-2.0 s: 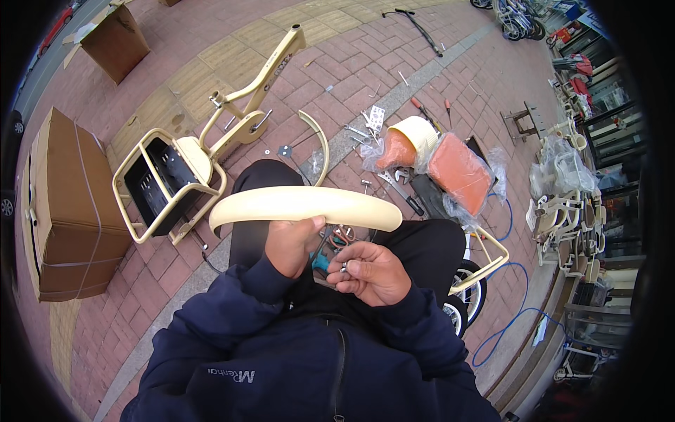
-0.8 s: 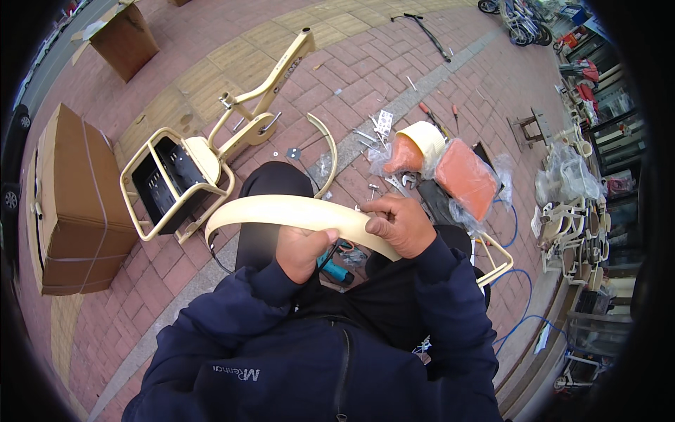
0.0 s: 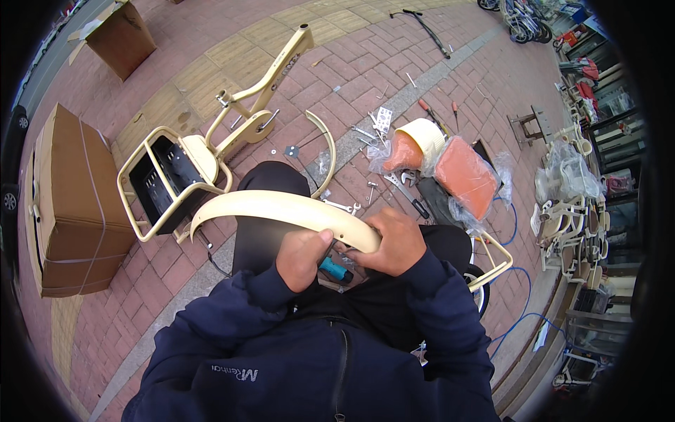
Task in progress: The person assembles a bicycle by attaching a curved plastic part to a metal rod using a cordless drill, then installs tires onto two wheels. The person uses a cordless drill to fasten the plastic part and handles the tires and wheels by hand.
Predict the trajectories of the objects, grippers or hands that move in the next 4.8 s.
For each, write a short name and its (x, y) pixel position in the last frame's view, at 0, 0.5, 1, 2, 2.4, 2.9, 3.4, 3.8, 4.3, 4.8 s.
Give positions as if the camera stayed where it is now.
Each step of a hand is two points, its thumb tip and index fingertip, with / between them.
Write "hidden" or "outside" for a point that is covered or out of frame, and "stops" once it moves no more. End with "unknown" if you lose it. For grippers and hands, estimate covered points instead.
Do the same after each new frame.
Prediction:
cream curved plastic fender: (290, 208) (287, 205) (291, 209) (287, 208) (288, 209) (288, 209) (300, 213) (300, 212) (339, 64) (416, 124)
black metal fender stay with bracket: (325, 255) (325, 250) (326, 248) (327, 250) (327, 251) (328, 250) (327, 250) (312, 251) (278, 252) (361, 205)
small silver bolt: hidden hidden (388, 221) (360, 226) (348, 229) (339, 238) (337, 236) hidden hidden hidden
left hand: (328, 231)/(342, 246) (325, 225)/(338, 244) (325, 229)/(338, 240) (326, 227)/(341, 241) (326, 228)/(339, 240) (327, 228)/(343, 242) (325, 229)/(343, 239) (325, 235)/(326, 259) (340, 63)/(336, 117) (392, 84)/(388, 106)
right hand: (355, 254)/(366, 227) (351, 256)/(367, 225) (395, 228)/(380, 215) (358, 228)/(357, 230) (354, 232)/(349, 228) (344, 241)/(347, 232) (373, 247)/(385, 223) (362, 274)/(374, 244) (376, 214)/(362, 203) (424, 146)/(409, 134)

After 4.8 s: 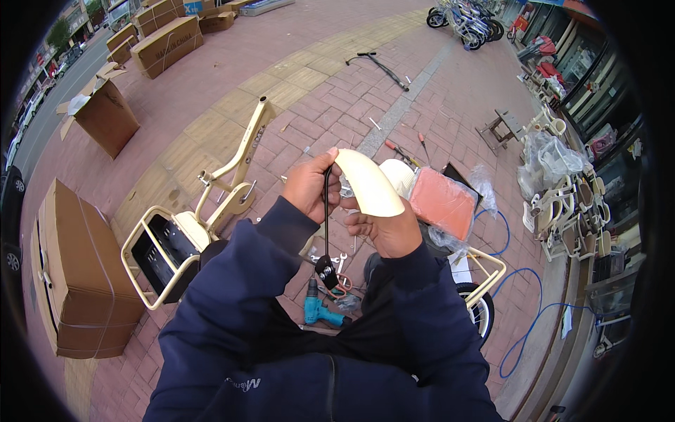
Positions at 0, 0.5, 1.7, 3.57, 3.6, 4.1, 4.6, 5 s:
cream curved plastic fender: (361, 177) (362, 190) (367, 196) (362, 194) stops
left hand: (333, 147)/(333, 168) (330, 174)/(331, 193) (341, 176)/(338, 200) (336, 175)/(334, 199) stops
right hand: (369, 196)/(357, 188) (349, 187)/(339, 184) (362, 186)/(352, 185) (357, 188)/(344, 182) (357, 188)/(345, 182) (354, 188)/(345, 189) stops

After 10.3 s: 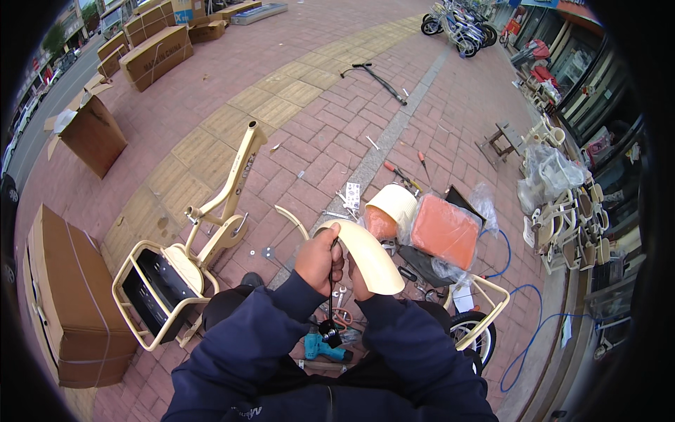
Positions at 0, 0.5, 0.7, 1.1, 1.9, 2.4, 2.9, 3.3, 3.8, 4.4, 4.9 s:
cream curved plastic fender: (362, 245) (371, 247) (383, 254) (422, 213) (378, 194) (325, 197) (344, 221) (320, 220) (342, 232) stops
black metal fender stay with bracket: (330, 312) (325, 310) (334, 284) (350, 281) (373, 293) (331, 270) (387, 272) (339, 271) (325, 294) (324, 302) (332, 255)
small silver bolt: hidden hidden (367, 242) (435, 228) hidden hidden hidden hidden hidden hidden hidden
small silver bolt: hidden hidden hidden hidden hidden (348, 267) (349, 253) (350, 240) (360, 234) (353, 243) (357, 236)
left hand: (334, 225)/(335, 246) (348, 229)/(341, 265) (350, 230)/(350, 264) (320, 220)/(328, 239) (293, 199)/(312, 223) (285, 199)/(303, 212) (318, 223)/(332, 228) (331, 220)/(339, 232) (328, 227)/(339, 248) (333, 230)/(341, 250) (335, 230)/(341, 252)
right hand: (347, 251)/(341, 241) (358, 236)/(364, 219) (370, 239)/(379, 216) (433, 216)/(432, 206) (443, 212)/(425, 215) (353, 261)/(352, 260) (326, 260)/(325, 261) (358, 245)/(360, 237) (364, 239)/(364, 236) (357, 249)/(360, 243) (359, 244)/(362, 241)

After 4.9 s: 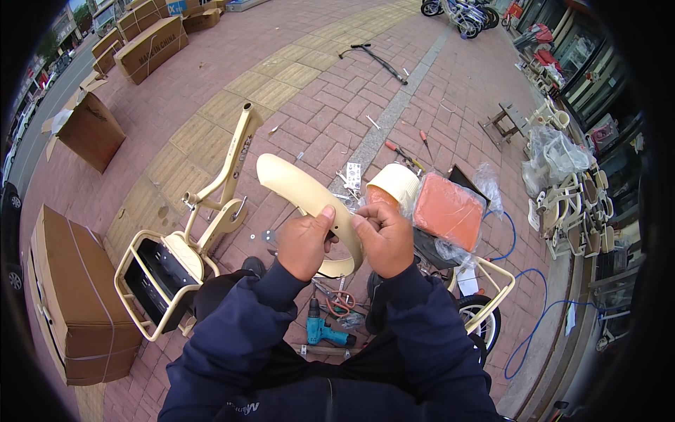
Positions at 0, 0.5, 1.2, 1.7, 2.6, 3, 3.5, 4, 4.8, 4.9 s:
cream curved plastic fender: (337, 216) (345, 228) (339, 229) (333, 225) (333, 217) (338, 221) (355, 218) (380, 222) (378, 273) (379, 275)
black metal fender stay with bracket: (329, 235) (320, 299) (314, 302) (298, 302) (265, 249) (265, 253) (293, 227) (323, 198) (294, 234) (290, 234)
left hand: (331, 209)/(338, 232) (340, 223)/(348, 244) (326, 212)/(335, 232) (328, 215)/(333, 231) (341, 224)/(341, 235) (338, 223)/(343, 238) (340, 254)/(361, 236) (343, 231)/(344, 211) (350, 333)/(366, 312) (345, 333)/(362, 311)
right hand: (357, 223)/(360, 221) (361, 216)/(355, 222) (346, 225)/(344, 227) (353, 224)/(354, 224) (340, 244)/(342, 231) (338, 247)/(341, 241) (356, 263)/(366, 241) (372, 267)/(385, 248) (394, 328)/(407, 308) (392, 329)/(405, 309)

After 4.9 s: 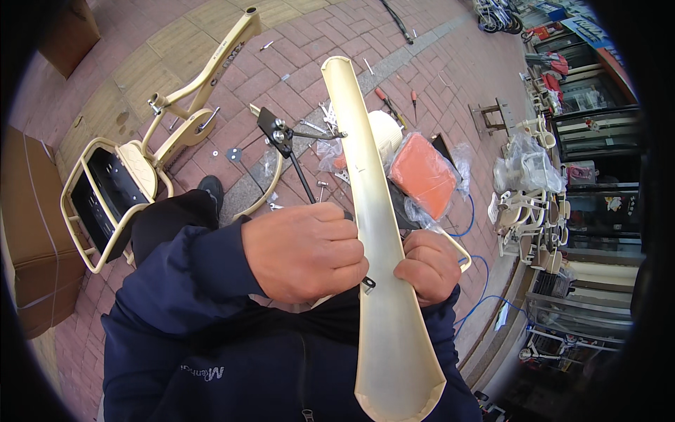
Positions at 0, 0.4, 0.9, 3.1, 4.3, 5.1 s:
cream curved plastic fender: (378, 222) (370, 222) (361, 226) (349, 178) (357, 199) (349, 198)
black metal fender stay with bracket: (289, 153) (284, 152) (281, 155) hidden (294, 263) (304, 264)
left hand: (336, 283)/(361, 260) (330, 286)/(357, 262) (328, 289)/(358, 267) (336, 223)/(331, 206) (342, 215)/(349, 159) (340, 203)/(350, 156)
right hand: (381, 284)/(401, 265) (380, 281)/(398, 262) (378, 278)/(392, 261) (345, 200)/(334, 196) (340, 210)/(337, 205) (332, 210)/(329, 198)

